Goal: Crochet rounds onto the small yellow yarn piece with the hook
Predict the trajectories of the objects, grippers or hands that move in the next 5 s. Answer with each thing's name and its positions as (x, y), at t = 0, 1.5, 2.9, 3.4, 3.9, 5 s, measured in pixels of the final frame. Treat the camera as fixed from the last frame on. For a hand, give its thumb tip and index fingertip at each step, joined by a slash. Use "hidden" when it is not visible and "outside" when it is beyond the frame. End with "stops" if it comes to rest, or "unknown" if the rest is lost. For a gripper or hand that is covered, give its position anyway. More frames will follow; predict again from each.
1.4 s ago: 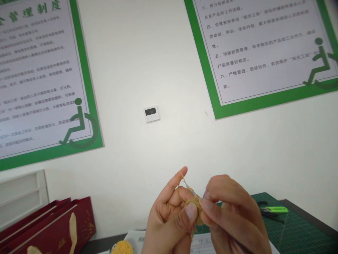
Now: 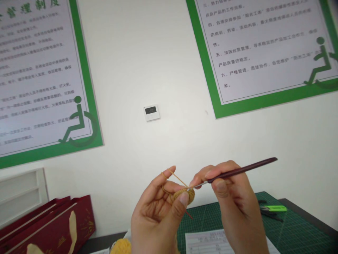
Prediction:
small yellow crocheted piece: (185, 196) (188, 194) (186, 194) (193, 206) (188, 207) (179, 200)
crochet hook with dark red handle: (232, 173) (232, 223) (209, 173) (243, 215) (209, 174) (231, 177)
left hand: (191, 190)/(173, 168) (196, 192)/(172, 168) (189, 190)/(173, 166) (196, 201)/(186, 170) (189, 198)/(180, 175) (184, 195)/(170, 177)
right hand: (216, 177)/(209, 180) (209, 209)/(200, 201) (199, 166)/(200, 188) (206, 199)/(199, 201) (205, 166)/(202, 190) (213, 181)/(205, 183)

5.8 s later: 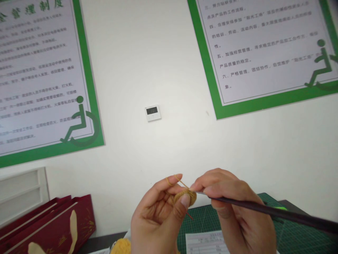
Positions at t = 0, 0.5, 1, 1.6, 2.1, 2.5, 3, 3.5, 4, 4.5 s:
small yellow crocheted piece: (186, 198) (188, 200) (194, 193) (200, 200) (204, 204) (203, 211) (199, 199) (200, 200) (199, 197) (201, 202)
crochet hook with dark red handle: (256, 207) (249, 208) (219, 220) (215, 177) (233, 225) (237, 176) (225, 179) (239, 173) (271, 214) (252, 232)
left hand: (194, 194)/(179, 178) (198, 198)/(179, 176) (202, 189)/(185, 172) (203, 193)/(190, 179) (210, 198)/(195, 177) (203, 201)/(197, 183) (202, 192)/(185, 169) (202, 191)/(184, 169) (205, 192)/(185, 170) (207, 196)/(182, 169)
right hand: (213, 195)/(202, 195) (209, 200)/(203, 197) (206, 196)/(202, 198) (211, 171)/(212, 191) (212, 199)/(209, 208) (234, 175)/(225, 184) (211, 180)/(207, 183) (229, 177)/(221, 181) (222, 200)/(215, 202) (225, 210)/(213, 205)

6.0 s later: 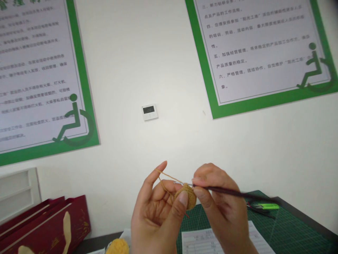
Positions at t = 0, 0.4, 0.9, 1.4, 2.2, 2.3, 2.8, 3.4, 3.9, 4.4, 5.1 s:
small yellow crocheted piece: (186, 197) (186, 212) (189, 202) (187, 201) (184, 199) (185, 199) (186, 202) (185, 203) (181, 197) (183, 204) (185, 215)
crochet hook with dark red handle: (230, 192) (233, 183) (209, 174) (220, 170) (254, 204) (254, 212) (231, 226) (242, 199) (206, 226) (205, 173) (231, 215)
left hand: (189, 189)/(165, 163) (184, 199)/(177, 166) (189, 191)/(170, 163) (190, 191)/(172, 167) (190, 192)/(171, 167) (189, 190)/(170, 167) (191, 192)/(171, 166) (189, 193)/(169, 166) (185, 189)/(164, 165) (186, 192)/(167, 163) (186, 202)/(177, 167)
right hand: (195, 188)/(194, 189) (221, 186)/(212, 188) (202, 174)/(194, 180) (214, 172)/(206, 177) (211, 198)/(201, 198) (210, 200)/(198, 203) (202, 199)/(195, 206) (202, 194)/(196, 192) (190, 197)/(184, 202) (199, 165)/(197, 187) (198, 204)/(192, 203)

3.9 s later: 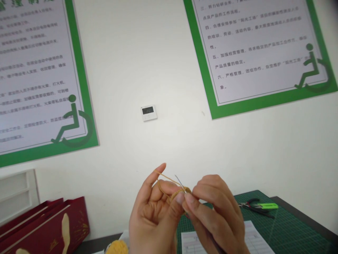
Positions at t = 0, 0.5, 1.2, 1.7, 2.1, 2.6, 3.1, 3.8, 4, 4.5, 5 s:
small yellow crocheted piece: (181, 197) (182, 205) (184, 215) (181, 206) (181, 203) (183, 202) (182, 206) (190, 211) (192, 213) (189, 213) (188, 211)
crochet hook with dark red handle: (205, 226) (204, 173) (229, 214) (201, 176) (209, 176) (208, 176) (220, 188) (222, 186) (218, 180) (215, 175) (238, 179)
left hand: (184, 189)/(163, 166) (185, 193)/(166, 164) (185, 202)/(176, 168) (185, 195)/(172, 168) (188, 194)/(167, 166) (190, 194)/(166, 166) (184, 206)/(162, 186) (191, 202)/(159, 166) (192, 200)/(161, 161) (192, 198)/(164, 161) (192, 196)/(165, 162)
right hand: (190, 198)/(183, 202) (198, 165)/(196, 187) (197, 204)/(191, 203) (201, 170)/(196, 188) (203, 174)/(194, 183) (207, 175)/(198, 182) (216, 200)/(204, 201) (218, 194)/(207, 196) (211, 184)/(201, 188) (213, 173)/(203, 182) (219, 185)/(211, 188)

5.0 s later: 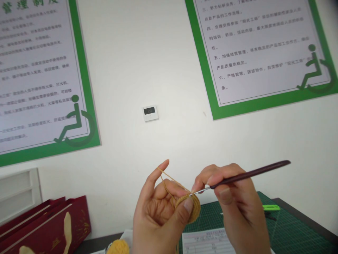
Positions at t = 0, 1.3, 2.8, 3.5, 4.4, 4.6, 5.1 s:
small yellow crocheted piece: (189, 209) (189, 208) (185, 203) (186, 213) (186, 207) stops
crochet hook with dark red handle: (238, 178) (240, 221) (197, 179) (226, 193) (216, 171) (223, 170) (243, 214)
left hand: (193, 194)/(166, 162) (195, 195)/(168, 162) (187, 189)/(166, 162) (189, 202)/(176, 166) (188, 189)/(172, 167) (187, 189)/(172, 167) (187, 191)/(167, 167)
right hand: (219, 183)/(211, 187) (213, 206)/(200, 204) (196, 170)/(192, 185) (210, 194)/(203, 194) (210, 171)/(203, 177) (215, 171)/(207, 178) (191, 196)/(191, 197)

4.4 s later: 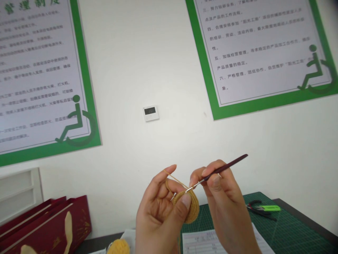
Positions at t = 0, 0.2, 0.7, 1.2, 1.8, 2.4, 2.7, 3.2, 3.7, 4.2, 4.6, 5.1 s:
small yellow crocheted piece: (187, 207) (186, 206) (186, 205) (185, 200) (185, 202) (182, 208) (183, 202) (184, 204) (186, 201) stops
crochet hook with dark red handle: (217, 171) (224, 171) (244, 214) (244, 203) (231, 203) (207, 178) (211, 176) (218, 171) (249, 186) (233, 227) (232, 223) (247, 198)
right hand: (211, 171)/(205, 177) (216, 172)/(209, 178) (193, 197)/(193, 197) (205, 189)/(202, 189) (195, 192)/(194, 193) (207, 170)/(202, 188) (200, 176)/(193, 179) (216, 170)/(208, 177) (217, 187)/(210, 188) (205, 201)/(199, 207) (209, 205)/(197, 201) (208, 190)/(202, 188)

